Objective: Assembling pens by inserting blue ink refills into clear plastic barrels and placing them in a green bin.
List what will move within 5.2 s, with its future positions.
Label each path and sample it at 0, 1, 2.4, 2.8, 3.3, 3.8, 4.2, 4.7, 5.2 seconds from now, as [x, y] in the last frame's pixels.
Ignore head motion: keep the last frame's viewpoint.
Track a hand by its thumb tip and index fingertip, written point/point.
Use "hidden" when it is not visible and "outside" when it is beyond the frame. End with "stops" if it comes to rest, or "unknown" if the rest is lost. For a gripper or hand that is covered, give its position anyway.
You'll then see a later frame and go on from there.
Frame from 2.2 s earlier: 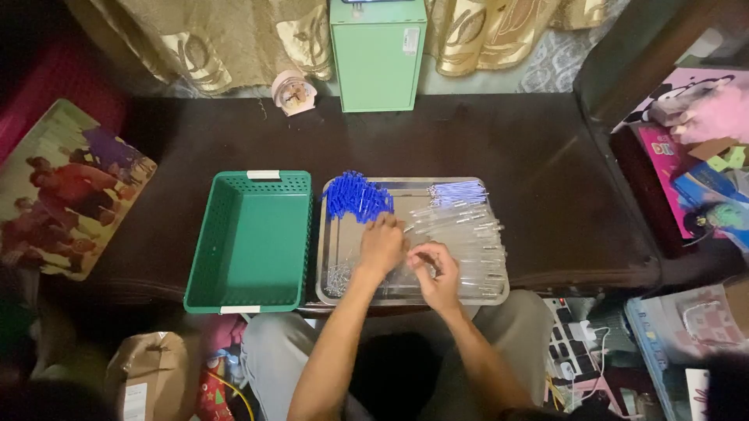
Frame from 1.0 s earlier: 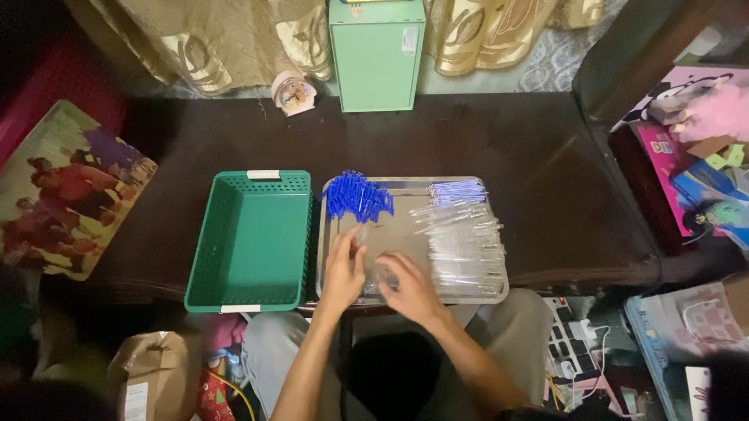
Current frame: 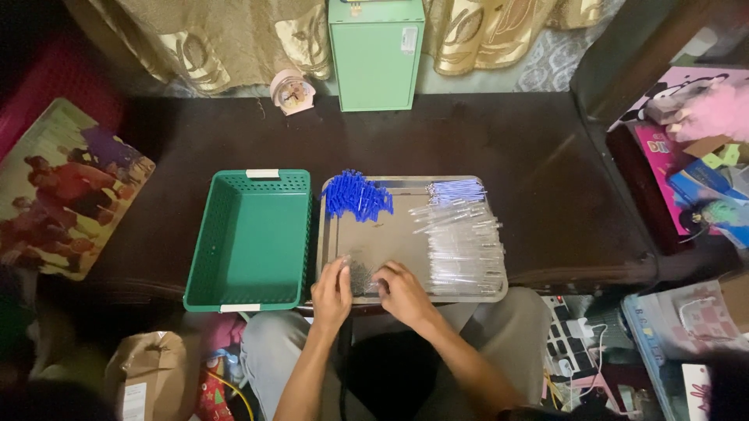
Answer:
clear plastic pen barrel: [348, 261] [349, 262] [356, 267] stops
left hand: [346, 267]/[348, 258] [349, 268]/[351, 258] [358, 272]/[360, 264] stops
right hand: [380, 287]/[374, 282] [384, 291]/[374, 279] [373, 258]/[371, 251] [373, 263]/[371, 251] [375, 258]/[376, 252] [378, 256]/[377, 245] [368, 262]/[368, 255] [371, 263]/[364, 256] [407, 224]/[399, 209]

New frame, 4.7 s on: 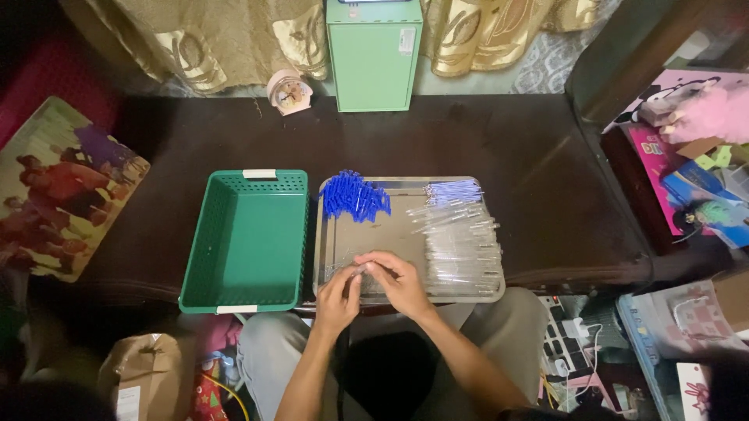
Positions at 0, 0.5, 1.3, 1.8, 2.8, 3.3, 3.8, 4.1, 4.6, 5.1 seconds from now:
thin blue ink refill: hidden hidden hidden [443, 177] [383, 263] [377, 264] [375, 266] hidden hidden hidden
right hand: [369, 263]/[362, 256] [405, 224]/[397, 209] [461, 190]/[457, 188] [453, 186]/[453, 182] [402, 263]/[371, 262] [403, 260]/[373, 263] [387, 261]/[356, 256] [368, 255]/[342, 246] [378, 214]/[367, 205] [392, 218]/[385, 205]

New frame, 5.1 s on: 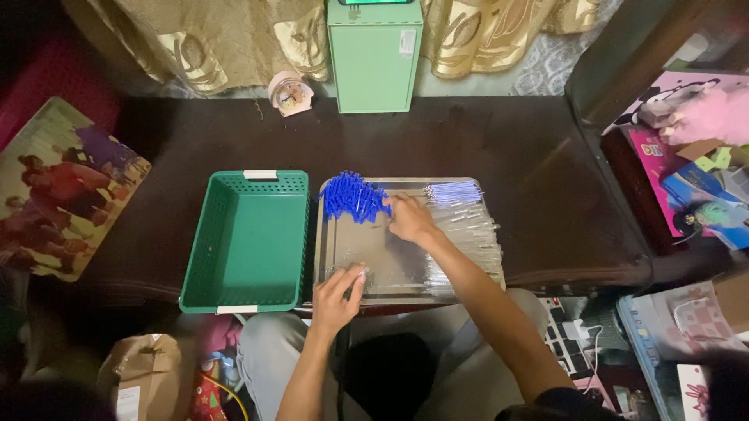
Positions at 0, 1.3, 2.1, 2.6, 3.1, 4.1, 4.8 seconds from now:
blue pen cap: hidden hidden hidden [393, 196] [384, 260] [387, 269] [376, 278]
right hand: [392, 220]/[385, 207] [392, 208]/[396, 202] [392, 209]/[398, 197] [394, 212]/[390, 201] [375, 276]/[384, 245] [377, 273]/[375, 258] [378, 280]/[365, 272]

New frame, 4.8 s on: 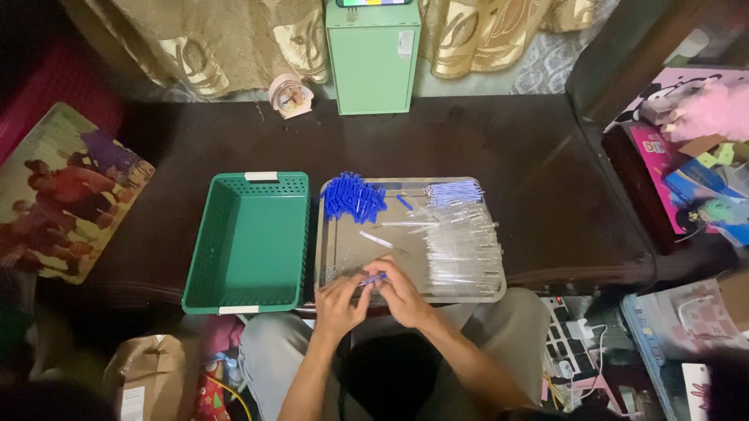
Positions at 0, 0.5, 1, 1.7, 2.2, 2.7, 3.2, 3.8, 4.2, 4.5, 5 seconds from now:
clear plastic pen barrel: [362, 283] [362, 286] [303, 233] [266, 241] [265, 242] [256, 245] stops
clear plastic pen barrel: [383, 242] [383, 242] [383, 242] [383, 242] [383, 242] [383, 242] [396, 248] [391, 238] [366, 258] [359, 263] [359, 268]
blue pen cap: [376, 277] [376, 280] [312, 221] hidden hidden hidden hidden hidden hidden hidden hidden
left hand: [371, 283]/[366, 276] [371, 284]/[368, 279] [302, 236]/[303, 229] [255, 246]/[263, 236] [248, 248]/[260, 233] [312, 223]/[319, 218] [388, 250]/[398, 245] [377, 249]/[389, 237] [358, 262]/[362, 256] [355, 267]/[355, 263] [358, 271]/[356, 268]
right hand: [377, 279]/[365, 271] [370, 282]/[363, 261] [377, 285]/[371, 265] [379, 285]/[373, 284] [382, 285]/[380, 286] [411, 268]/[406, 274] [412, 268]/[406, 274] [399, 271]/[396, 272] [375, 293]/[371, 277] [373, 291]/[368, 277] [374, 290]/[372, 283]

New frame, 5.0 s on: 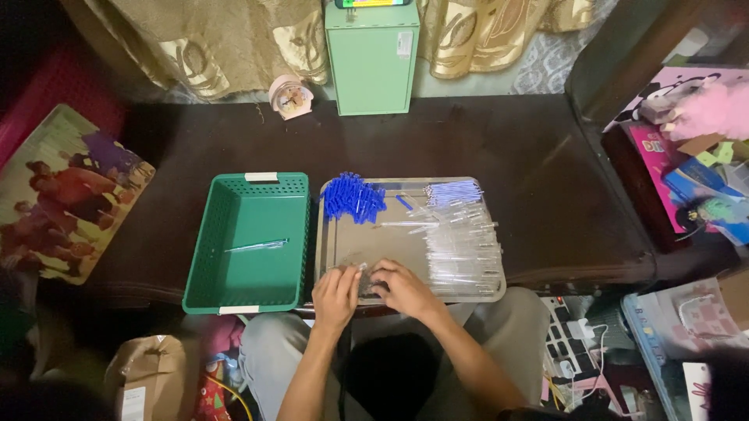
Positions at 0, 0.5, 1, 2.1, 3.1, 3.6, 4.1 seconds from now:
right hand: [374, 290]/[372, 284] [374, 286]/[376, 289] [372, 284]/[378, 289] [376, 283]/[376, 283] [381, 266]/[375, 262] [382, 267]/[365, 259] [426, 207]/[409, 191]

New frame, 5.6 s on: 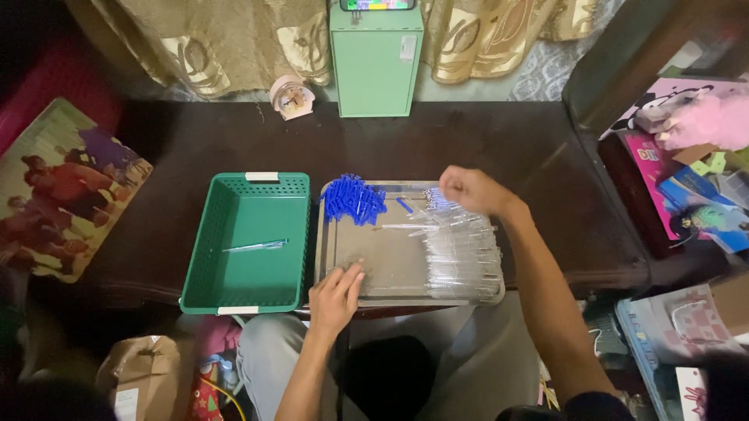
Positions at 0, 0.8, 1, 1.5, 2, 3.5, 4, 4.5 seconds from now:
clear plastic pen barrel: [357, 265] [368, 274] [369, 275] [369, 277] [371, 277] [361, 273] stops
thin blue ink refill: [434, 198] [405, 261] [405, 262] [404, 264] [401, 264] hidden hidden hidden
blue pen cap: [405, 206] [405, 206] [405, 206] [405, 206] [405, 206] hidden hidden [394, 184]
left hand: [360, 275]/[361, 270] [377, 279]/[378, 272] [375, 278]/[378, 273] [375, 280]/[379, 274] [376, 281]/[379, 275] [366, 278]/[372, 274] stops
right hand: [449, 197]/[445, 191] [415, 262]/[415, 261] [414, 261]/[412, 262] [412, 267]/[412, 264] [409, 266]/[408, 263] [394, 201]/[391, 190] [398, 205]/[398, 197] [395, 193]/[394, 190]

